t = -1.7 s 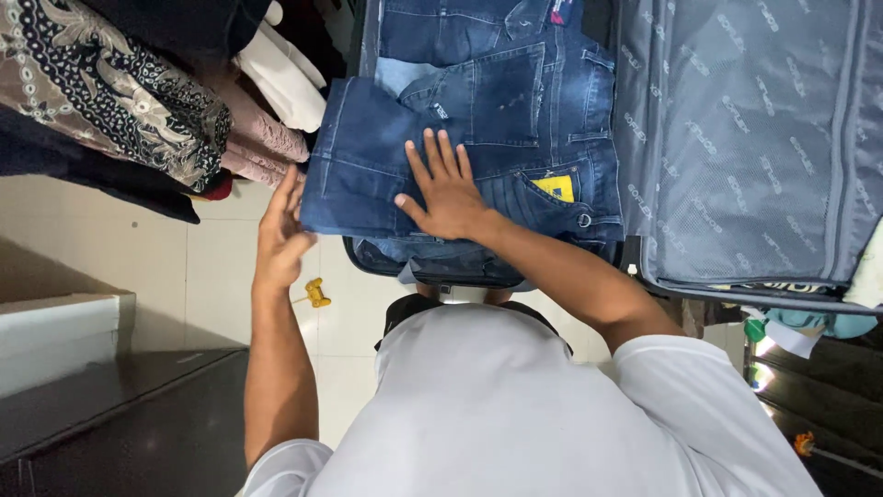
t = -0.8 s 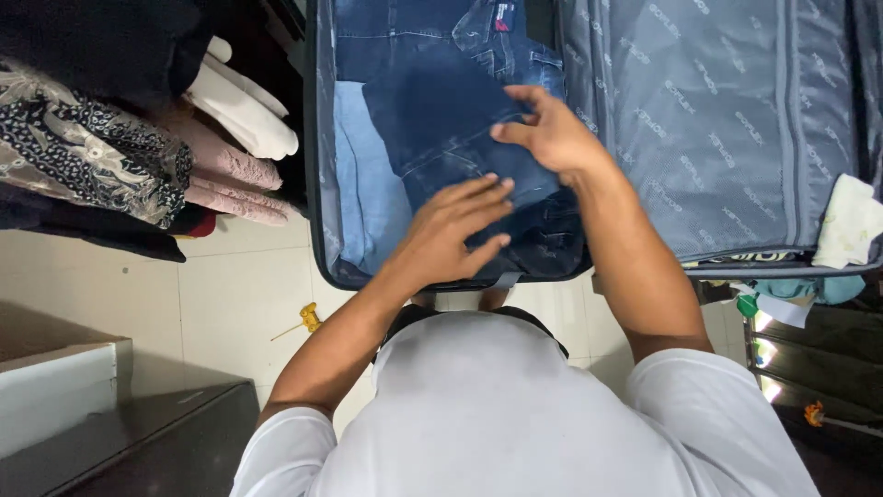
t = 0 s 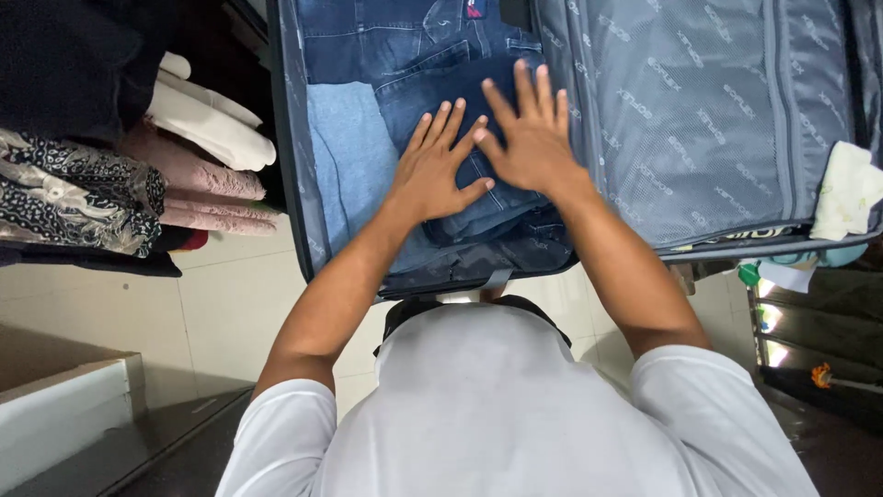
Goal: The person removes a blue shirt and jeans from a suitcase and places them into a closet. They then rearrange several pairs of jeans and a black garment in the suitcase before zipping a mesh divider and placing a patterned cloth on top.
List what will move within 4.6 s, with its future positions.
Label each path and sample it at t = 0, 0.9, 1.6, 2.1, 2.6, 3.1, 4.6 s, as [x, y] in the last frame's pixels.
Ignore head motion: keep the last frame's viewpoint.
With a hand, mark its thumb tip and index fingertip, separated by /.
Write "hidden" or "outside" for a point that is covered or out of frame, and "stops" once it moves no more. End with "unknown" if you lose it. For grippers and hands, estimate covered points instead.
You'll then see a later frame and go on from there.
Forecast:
dark blue jeans with lettered waistband: [469, 152] [467, 182] [599, 283] outside outside outside outside
light blue jeans: [352, 166] [352, 166] [352, 166] [352, 166] [352, 166] [352, 166] [586, 184]
left hand: [490, 182]/[481, 117] [423, 169]/[396, 178] [485, 255]/[493, 200] [862, 219]/outside [773, 113]/[697, 110] [874, 223]/outside [584, 227]/[577, 158]
right hand: [482, 132]/[496, 80] [470, 152]/[478, 115] [607, 184]/[571, 158] outside outside outside [677, 162]/[717, 127]

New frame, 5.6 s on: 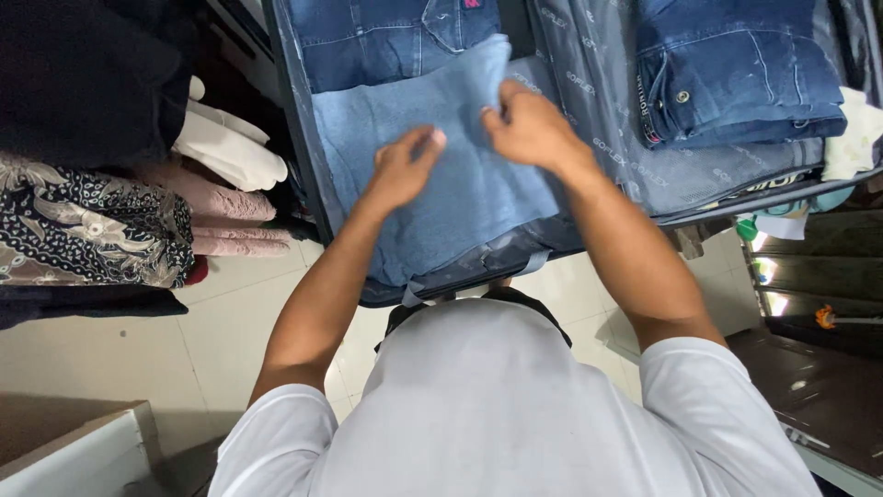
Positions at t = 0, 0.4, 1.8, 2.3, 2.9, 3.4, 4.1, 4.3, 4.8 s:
light blue jeans: [441, 173] [406, 185] [154, 116] [211, 80] [284, 33] [359, 119] [376, 110] [402, 95] [422, 91]
left hand: [442, 143]/[433, 132] [411, 125]/[411, 135] unknown
right hand: [485, 114]/[504, 113] [418, 158]/[409, 134] [384, 92]/[392, 98] [392, 79]/[333, 110] outside [504, 83]/[554, 24] [317, 167]/[313, 119] [318, 173]/[324, 121] [359, 64]/[353, 59]

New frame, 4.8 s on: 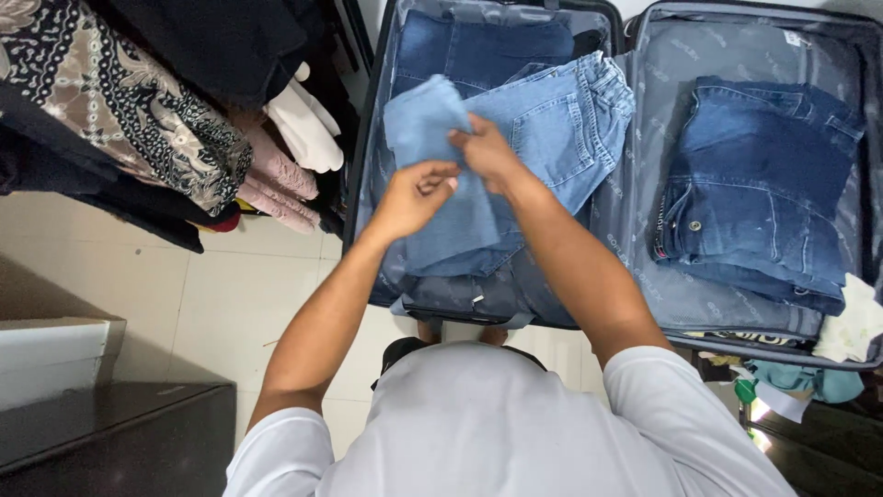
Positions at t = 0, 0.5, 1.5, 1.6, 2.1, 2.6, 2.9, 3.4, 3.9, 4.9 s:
light blue jeans: [497, 166] [500, 168] [408, 201] [393, 202] [452, 204] [464, 211] [474, 224] [638, 213] [872, 176] [833, 123]
left hand: [448, 181]/[448, 168] [438, 192]/[402, 178] [336, 199]/[327, 204] [332, 199]/[319, 207] [474, 205]/[464, 184] [434, 205]/[382, 176] [428, 213]/[411, 206] [512, 175]/[529, 145] [736, 89]/[735, 75] [744, 198]/[718, 109]
right hand: [448, 132]/[442, 126] [505, 132]/[512, 122] [405, 242]/[400, 203] [398, 249]/[391, 214] [457, 170]/[454, 160] [480, 179]/[489, 179] [483, 197]/[485, 195] [639, 156]/[619, 150] [875, 89]/[865, 65] [718, 135]/[744, 90]

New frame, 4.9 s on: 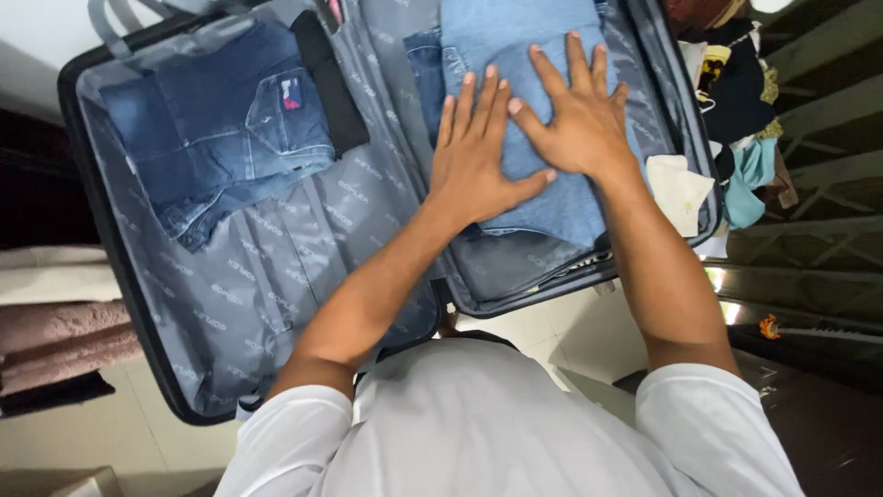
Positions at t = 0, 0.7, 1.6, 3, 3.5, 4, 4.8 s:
light blue jeans: [538, 117] [499, 126] [442, 210] stops
dark blue cargo jeans with yellow tag: [221, 127] [221, 127] [214, 164] [264, 167] [340, 188] [280, 210] [203, 181]
left hand: [549, 180]/[500, 83] [368, 154]/[319, 108] [319, 169]/[297, 137] [136, 218]/[155, 183] [289, 194]/[249, 162] [297, 157]/[309, 164] [16, 138]/[36, 132]
right hand: [512, 112]/[534, 50] [515, 102]/[541, 48] [419, 200]/[414, 183] [368, 160]/[372, 129] [394, 138]/[384, 130] [313, 197]/[316, 162] [364, 117]/[354, 89]

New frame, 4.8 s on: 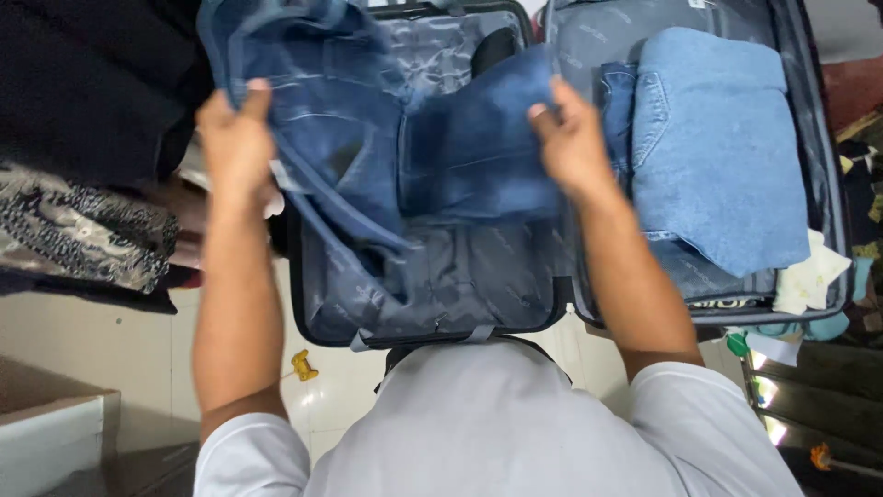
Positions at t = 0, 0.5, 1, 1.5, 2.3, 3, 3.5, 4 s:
dark blue cargo jeans with yellow tag: [386, 145] [394, 174] [377, 174] [352, 181] [327, 184] [323, 189] [293, 188] [303, 196]
left hand: [264, 84]/[272, 84] [237, 150]/[249, 151] [335, 144]/[337, 135] [409, 162]/[411, 159] [329, 184]/[332, 177] [309, 185]/[300, 183] [234, 190]/[174, 171] [251, 213]/[256, 201]
right hand: [529, 111]/[525, 87] [594, 112]/[593, 100] [511, 100]/[519, 70] [430, 159]/[436, 141] [400, 196]/[406, 156] [379, 229]/[384, 180] [357, 224]/[361, 174] [343, 259]/[340, 185]

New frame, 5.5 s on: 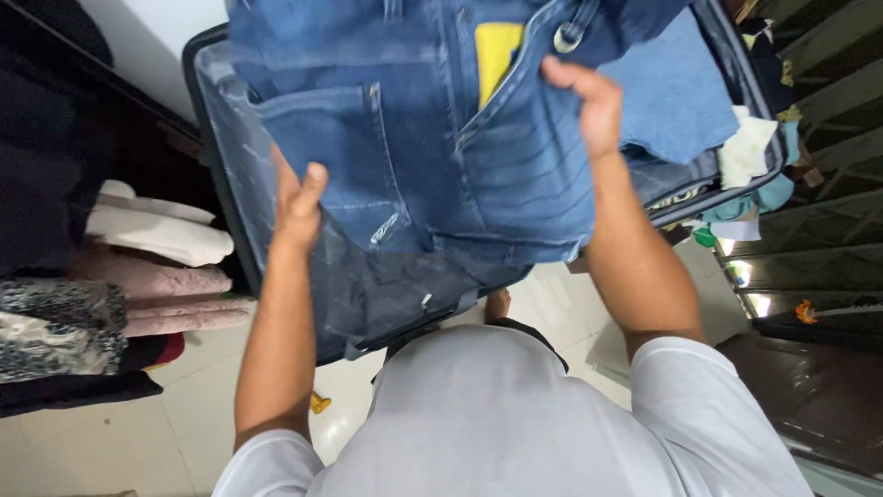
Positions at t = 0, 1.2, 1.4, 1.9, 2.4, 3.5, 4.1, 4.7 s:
dark blue cargo jeans with yellow tag: [441, 124] [537, 85] [528, 83] [518, 94] [492, 140] [593, 495] outside outside
left hand: [330, 168]/[279, 128] [445, 49]/[437, 75] [418, 59]/[427, 83] [426, 90]/[451, 96] [378, 113]/[434, 114] [571, 426]/[566, 438] outside outside
right hand: [553, 73]/[527, 70] outside/[638, 5] [639, 13]/[617, 40] [606, 40]/[587, 63] [598, 101]/[578, 104] outside outside outside

